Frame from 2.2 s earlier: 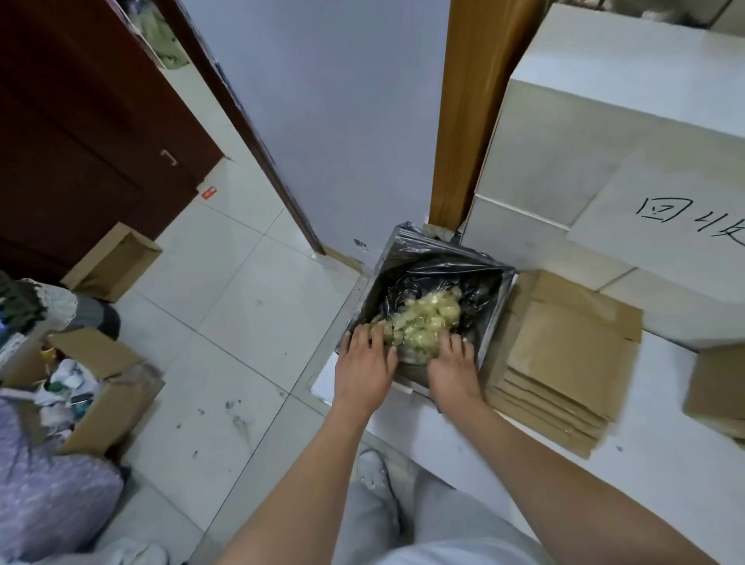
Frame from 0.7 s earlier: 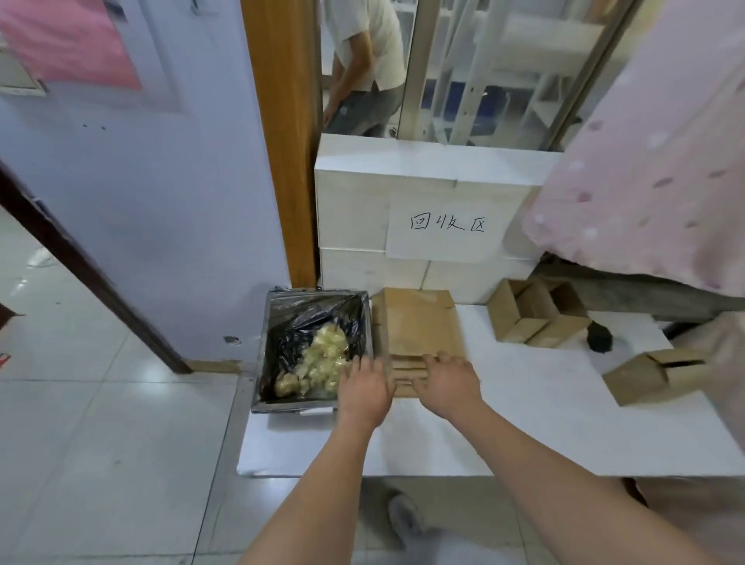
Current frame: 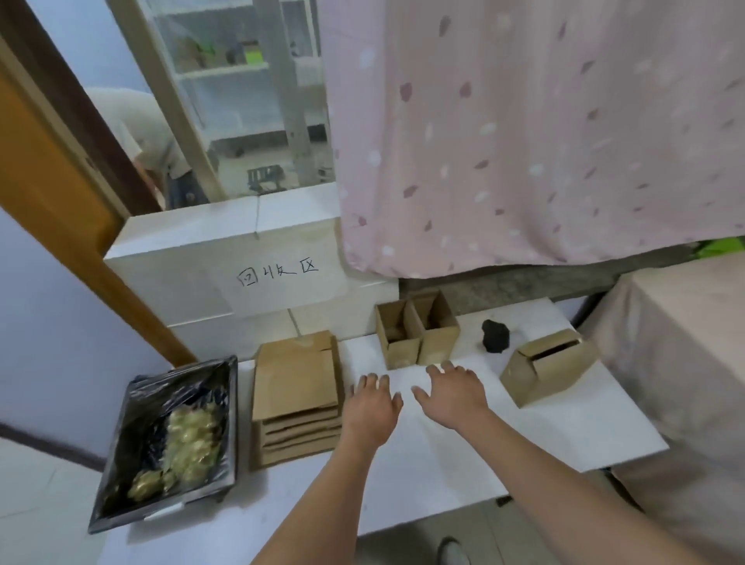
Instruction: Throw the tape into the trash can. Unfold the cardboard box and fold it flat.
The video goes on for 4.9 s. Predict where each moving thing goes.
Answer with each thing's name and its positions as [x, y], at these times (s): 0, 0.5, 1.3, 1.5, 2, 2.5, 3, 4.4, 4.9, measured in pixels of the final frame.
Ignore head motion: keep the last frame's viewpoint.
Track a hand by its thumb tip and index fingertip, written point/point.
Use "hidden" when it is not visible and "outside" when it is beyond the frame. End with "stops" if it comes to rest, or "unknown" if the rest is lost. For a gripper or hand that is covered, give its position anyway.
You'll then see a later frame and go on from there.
narrow brown cardboard box with flaps: [547, 367] [547, 367] [534, 376] [533, 374] [537, 375] [536, 372] [537, 371] [541, 380] [538, 374]
left hand: [396, 390]/[383, 374] [491, 355]/[476, 342] [538, 331]/[522, 341] [551, 330]/[531, 339] [568, 346]/[541, 351] [562, 344]/[552, 346] [549, 343]/[546, 348] [548, 345]/[541, 343] [566, 361]/[521, 373]
right hand: [415, 384]/[431, 368] [523, 356]/[531, 351] [583, 342]/[574, 366] [583, 325]/[574, 352] [568, 331]/[567, 337] [573, 347]/[566, 346] [585, 352]/[575, 350] [602, 336]/[593, 341] [602, 351]/[593, 349]

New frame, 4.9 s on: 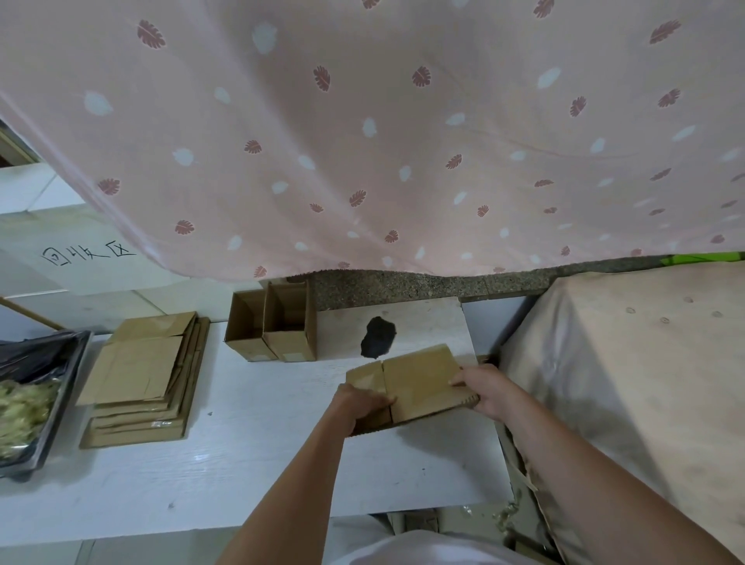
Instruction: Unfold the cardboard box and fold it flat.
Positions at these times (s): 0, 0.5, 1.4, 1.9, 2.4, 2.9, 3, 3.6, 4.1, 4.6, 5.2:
narrow brown cardboard box with flaps: [410, 388] [422, 374] [420, 397] [417, 393] [423, 399] [376, 393] [354, 391] [195, 402] [105, 411] [96, 380] [99, 363]
left hand: [398, 393]/[359, 394] [372, 373]/[344, 366] [399, 439]/[389, 400] [417, 415]/[405, 384] [409, 422]/[368, 397] [356, 403]/[332, 397] [331, 403]/[308, 398] [151, 427]/[129, 419] [51, 439]/[36, 432] [45, 396]/[32, 392] [51, 376]/[47, 365]
right hand: [449, 386]/[445, 380] [453, 375]/[456, 377] [468, 422]/[471, 413] [422, 418]/[431, 382] [452, 412]/[474, 399] [403, 385]/[411, 391] [379, 382]/[386, 384] [210, 396]/[228, 389] [109, 403]/[126, 402] [104, 367]/[116, 370] [100, 362]/[112, 365]

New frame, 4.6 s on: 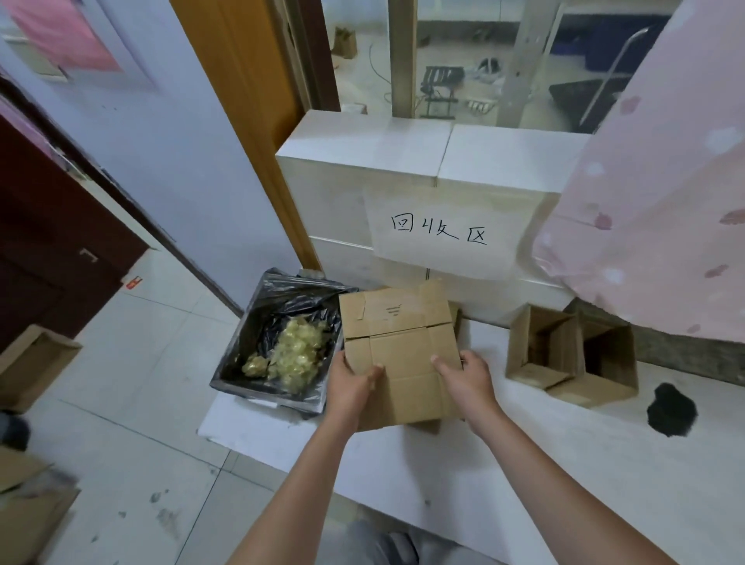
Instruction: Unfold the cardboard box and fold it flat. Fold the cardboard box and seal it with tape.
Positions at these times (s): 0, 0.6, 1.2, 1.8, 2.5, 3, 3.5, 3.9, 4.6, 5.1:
narrow brown cardboard box with flaps: [402, 355] [387, 332] [397, 339] [405, 335] stops
left hand: [380, 364]/[359, 351] [366, 337]/[354, 321] [363, 346]/[372, 306] [377, 351]/[397, 321] [395, 352]/[397, 324] [395, 351]/[396, 329] [413, 438]/[417, 410] [493, 449]/[489, 414] [583, 410]/[559, 380] [546, 336]/[518, 323]
right hand: [433, 354]/[440, 360] [417, 343]/[424, 348] [428, 360]/[451, 337] [418, 357]/[433, 332] [411, 357]/[427, 331] [421, 369]/[443, 353] [436, 458]/[473, 451] [518, 465]/[555, 456] [634, 418]/[654, 401] [623, 356]/[639, 359]

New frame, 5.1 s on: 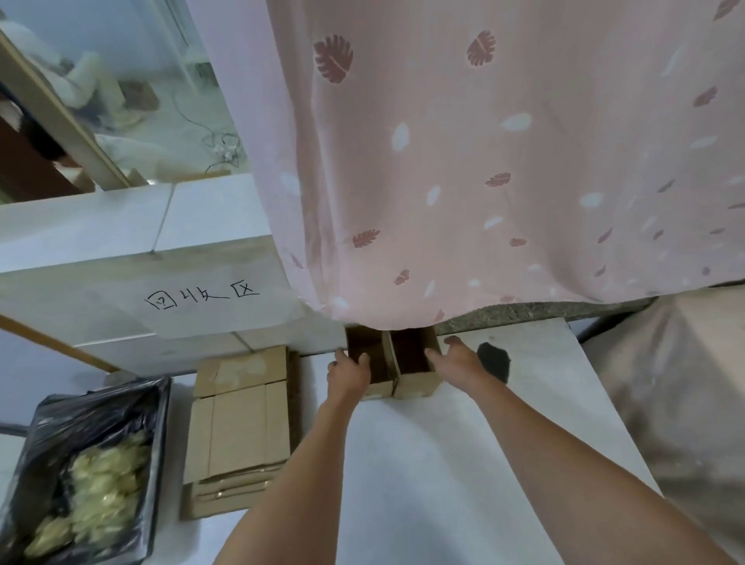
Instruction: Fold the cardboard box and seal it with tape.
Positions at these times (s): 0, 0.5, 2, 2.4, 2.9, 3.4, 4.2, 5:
small open-top cardboard box: [370, 361] [372, 365] [455, 429] [448, 440] [456, 442] [462, 446] stops
larger open-top cardboard box: [414, 360] [416, 364] [517, 426] [506, 436] [546, 412] [589, 403] [585, 444] [577, 448]
left hand: [361, 354]/[339, 349] [361, 364]/[355, 369] [460, 451]/[456, 448] [458, 459]/[444, 453] [500, 419]/[478, 407] [614, 405]/[559, 416] [610, 478]/[583, 412] [592, 468]/[584, 423]
right hand: [426, 345]/[445, 339] [420, 359]/[439, 356] [536, 435]/[540, 426] [533, 450]/[534, 435] [598, 436]/[576, 426] [632, 449]/[609, 438] [621, 483]/[603, 408] [599, 445]/[597, 429]

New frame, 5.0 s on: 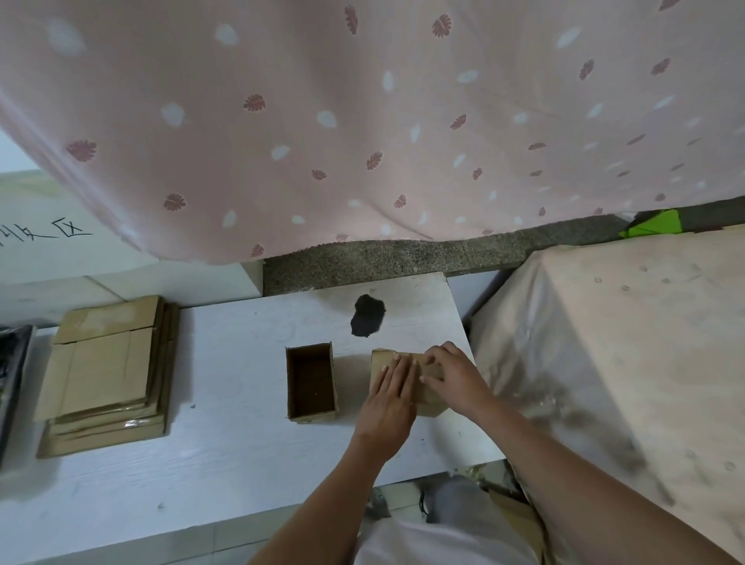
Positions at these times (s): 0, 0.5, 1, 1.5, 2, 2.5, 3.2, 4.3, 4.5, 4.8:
larger open-top cardboard box: [410, 381] [409, 381] [406, 381] [410, 382] [414, 378] [449, 368] [443, 363] stops
strip of clear packing tape: hidden hidden hidden hidden [460, 367] [464, 342] [466, 345] [471, 350] [465, 345] [468, 350]
left hand: [413, 396]/[411, 358] [412, 397]/[409, 358] [409, 394]/[406, 355] [406, 395]/[404, 355] [432, 396]/[432, 347] [439, 392]/[421, 337] [448, 375]/[419, 328] [444, 368]/[428, 333] stops
right hand: [423, 377]/[425, 363] [426, 368]/[423, 370] [441, 379]/[427, 372] [443, 367]/[436, 372] [461, 362]/[468, 358] [466, 333]/[462, 335] [463, 332]/[444, 322] [463, 333]/[465, 355] [460, 340]/[463, 355] [468, 350]/[463, 349]

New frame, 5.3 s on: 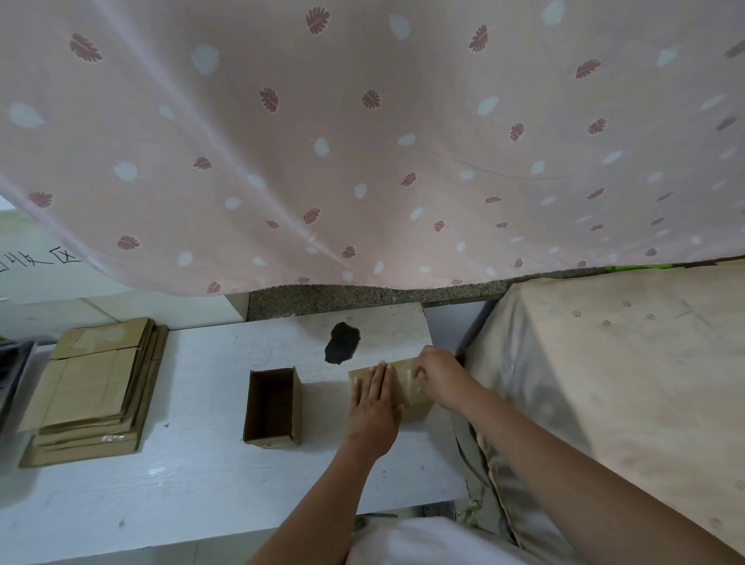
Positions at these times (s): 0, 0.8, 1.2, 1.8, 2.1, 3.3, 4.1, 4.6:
strip of clear packing tape: [414, 380] [416, 377] [423, 391] [425, 379] [433, 379] [442, 376] [441, 380] [443, 374]
left hand: [397, 398]/[385, 361] [397, 396]/[385, 360] [397, 397]/[385, 360] [396, 397]/[385, 360] [395, 399]/[384, 362] [398, 397]/[384, 360] [398, 397]/[385, 361] [402, 407]/[411, 355]
right hand: [425, 371]/[417, 376] [436, 378]/[422, 366] [417, 389]/[433, 391] [427, 379]/[407, 359] [426, 387]/[433, 380] [445, 384]/[441, 376] [435, 391]/[443, 373] [442, 381]/[433, 370]

